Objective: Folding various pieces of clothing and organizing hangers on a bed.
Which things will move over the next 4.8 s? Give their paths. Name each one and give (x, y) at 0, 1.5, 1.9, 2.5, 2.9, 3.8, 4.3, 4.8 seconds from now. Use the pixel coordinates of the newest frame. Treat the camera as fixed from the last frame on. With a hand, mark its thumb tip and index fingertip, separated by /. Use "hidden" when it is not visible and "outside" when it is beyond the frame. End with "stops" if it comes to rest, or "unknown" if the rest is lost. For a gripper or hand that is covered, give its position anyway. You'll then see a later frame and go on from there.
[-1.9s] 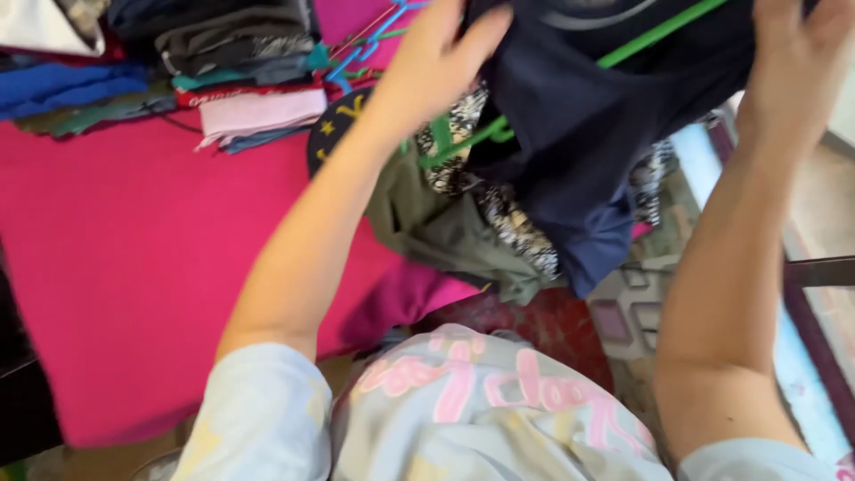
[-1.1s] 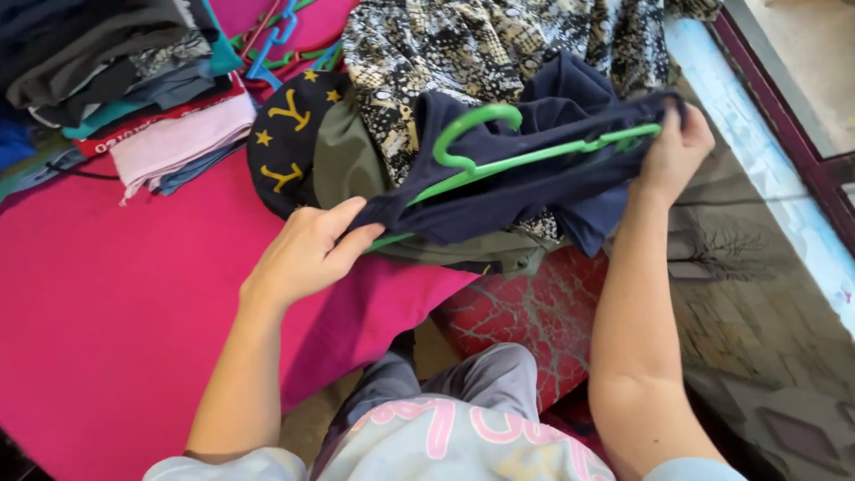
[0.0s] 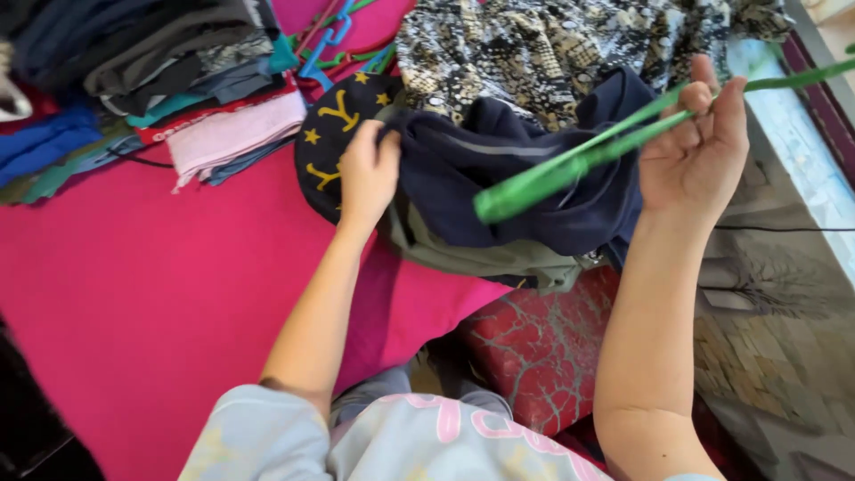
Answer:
navy tank top: (514, 174) (533, 212) (426, 301) (341, 297) (267, 292) (177, 319) (220, 309) (286, 320)
green plastic hanger: (668, 120) (413, 79) stops
left hand: (395, 131)/(397, 130) (436, 237)/(423, 238) (218, 373)/(237, 353) (235, 351)/(264, 321) (67, 376)/(102, 344) outside (107, 418)/(113, 397) (188, 391)/(184, 404)
right hand: (756, 85)/(719, 75) (547, 128)/(546, 84) (458, 197)/(463, 181) (324, 229)/(313, 212) (329, 195)/(322, 158) (385, 117)/(366, 113) (432, 242)/(423, 224) (403, 281)/(411, 272)

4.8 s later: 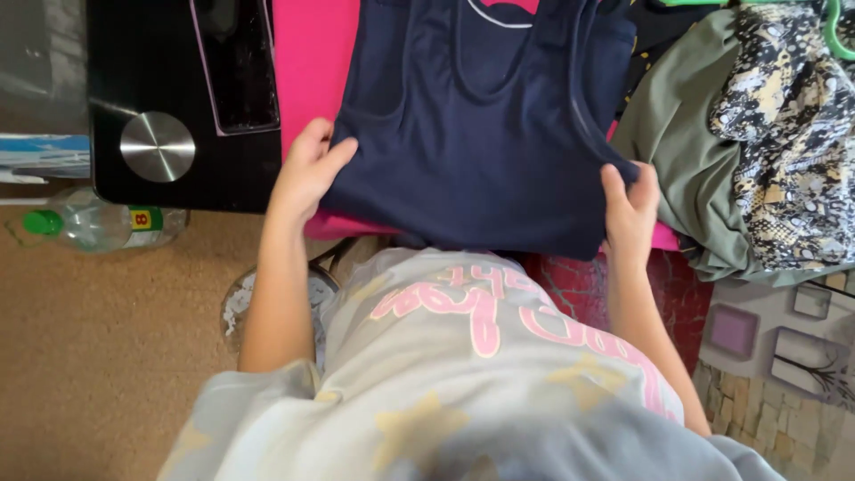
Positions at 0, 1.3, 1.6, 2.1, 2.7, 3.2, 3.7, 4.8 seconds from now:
navy tank top: (474, 140) (420, 96) (409, 115) (410, 130) (466, 8) (478, 118) (483, 105) (485, 109)
left hand: (354, 148)/(339, 158) (335, 68)/(382, 76) (359, 128)/(357, 88) (415, 102)/(406, 48) outside (435, 148)/(431, 115) (424, 69)/(411, 62) (454, 89)/(401, 49)
right hand: (598, 173)/(605, 170) (388, 174)/(384, 86) (423, 125)/(425, 70) (447, 140)/(464, 92) (551, 2)/outside (524, 168)/(537, 161) (540, 95)/(560, 93) (534, 112)/(565, 94)

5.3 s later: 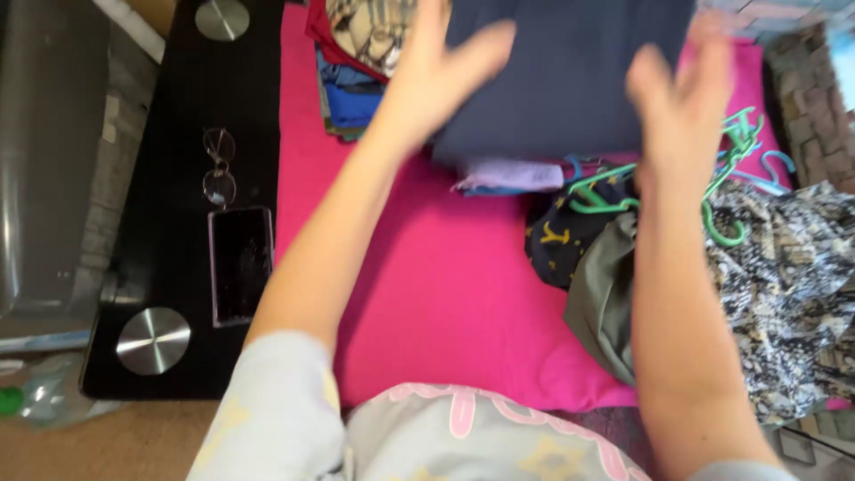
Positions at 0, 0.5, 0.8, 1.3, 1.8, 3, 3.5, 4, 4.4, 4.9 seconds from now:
navy tank top: (561, 73) (583, 58) (553, 55) (506, 49) (506, 49) (506, 49) (506, 49) (506, 49) hidden hidden
green plastic hanger: (681, 180) (681, 180) (681, 180) (660, 182) (779, 251) (657, 180) (623, 152) (630, 142) (609, 173) (609, 173)
black, white and yellow patterned blouse: (782, 287) (782, 287) (782, 287) (782, 287) (782, 287) (785, 300) (756, 296) (764, 310) (701, 338) (649, 375)
teal plastic hanger: (761, 180) (761, 180) (761, 180) (761, 180) (761, 180) (761, 180) (761, 180) (830, 227) (736, 255) (746, 348)
left hand: (480, 73)/(448, 10) (543, 29)/(533, 4) (565, 257)/(568, 246) (644, 215)/(647, 200) (747, 254)/(721, 258) (635, 180)/(620, 177) (589, 172)/(608, 157) (634, 191)/(634, 177) (641, 285)/(661, 262) (567, 322)/(571, 302)
right hand: (625, 74)/(660, 48) (667, 34)/(661, 44) (589, 259)/(593, 243) (705, 292)/(706, 282) (823, 265)/(815, 250) (762, 208)/(736, 198) (719, 245)/(755, 201) (822, 298)/(839, 257) (749, 248)/(760, 231) (694, 354)/(681, 332)

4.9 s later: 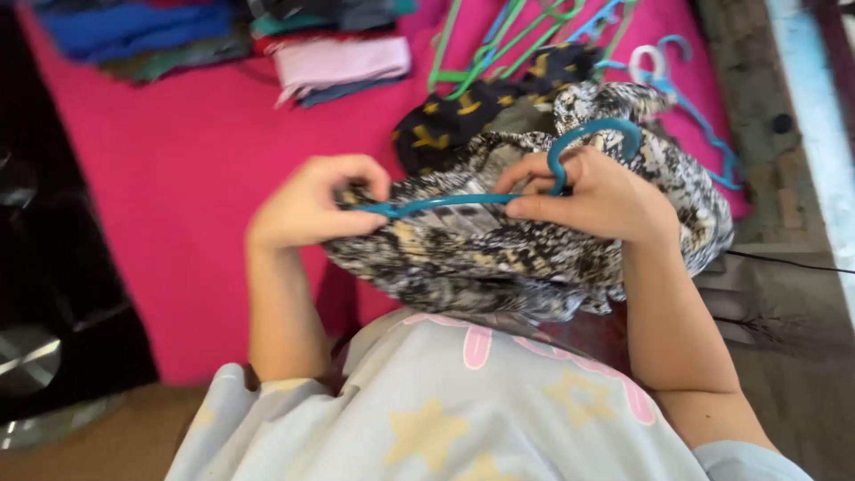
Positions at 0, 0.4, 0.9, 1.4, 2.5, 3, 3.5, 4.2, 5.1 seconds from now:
black, white and yellow patterned blouse: (528, 240) (436, 230) (460, 245) (461, 221) (337, 199) (373, 194) (372, 204) (314, 190) (281, 91)
teal plastic hanger: (534, 194) (408, 180) (322, 135) (501, 95) (428, 70) stops
left hand: (376, 219)/(377, 196) (218, 191)/(216, 202) (350, 252)/(344, 243) (359, 293)/(368, 254) (129, 244)/(121, 226) (294, 187)/(258, 169) (252, 176)/(200, 151) (138, 203)/(163, 172) outside
right hand: (512, 213)/(506, 194) (408, 198)/(397, 185) (290, 111)/(287, 102) outside/(621, 3) (321, 70)/(332, 64) (428, 214)/(451, 187) (466, 205)/(490, 192) (418, 176)/(435, 166) (543, 127)/(554, 112)

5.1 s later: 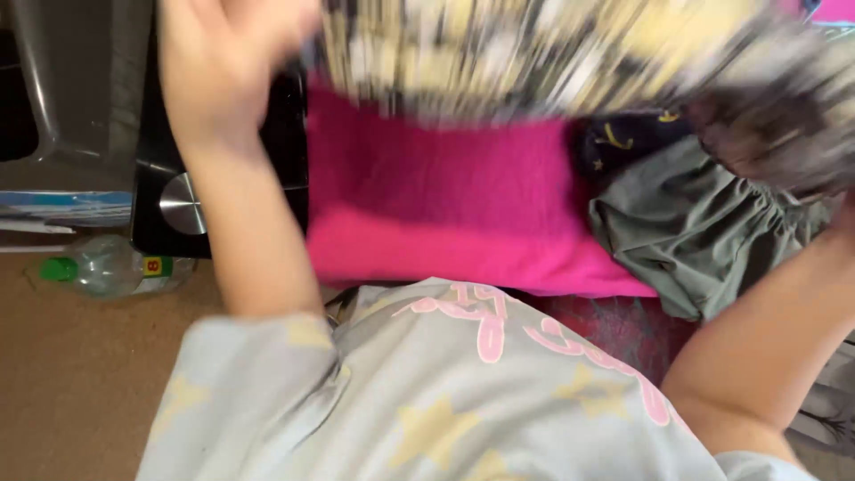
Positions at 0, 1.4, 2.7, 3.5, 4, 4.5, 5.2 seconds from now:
black, white and yellow patterned blouse: (534, 53) (483, 186) (482, 181) (478, 186) (477, 180) (484, 181) (483, 170)
left hand: (336, 68)/outside (455, 182)/(449, 160) (405, 158)/(425, 159) (395, 170)/(365, 113) (364, 141)/(354, 111) (391, 110)/(390, 93) (388, 117)/(378, 106)
right hand: (813, 163)/(830, 153) (494, 32)/(501, 18) (467, 215)/(461, 172) (528, 34)/(530, 9) (553, 46)/(553, 33) (602, 89)/(601, 81) (582, 95)/(588, 78)

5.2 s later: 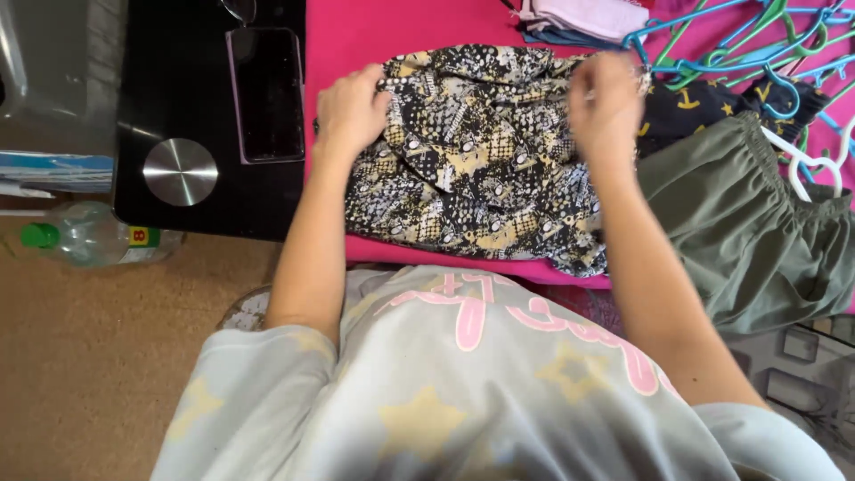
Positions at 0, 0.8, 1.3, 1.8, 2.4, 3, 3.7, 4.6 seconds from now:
black, white and yellow patterned blouse: (481, 158) (478, 152) (473, 157) (478, 109) (474, 106) (477, 98) (524, 127) (461, 116)
left hand: (384, 96)/(374, 85) (461, 128)/(453, 89) (358, 131)/(359, 100) (509, 160)/(508, 107) (527, 213)/(547, 156) (522, 176)/(528, 139) (571, 192)/(582, 118) (431, 40)/outside
right hand: (587, 83)/(595, 65) (552, 109)/(560, 90) (573, 101)/(586, 73) (553, 165)/(576, 125) (603, 169)/(601, 153) (573, 182)/(600, 153) (625, 161)/(651, 136) (479, 220)/(434, 180)

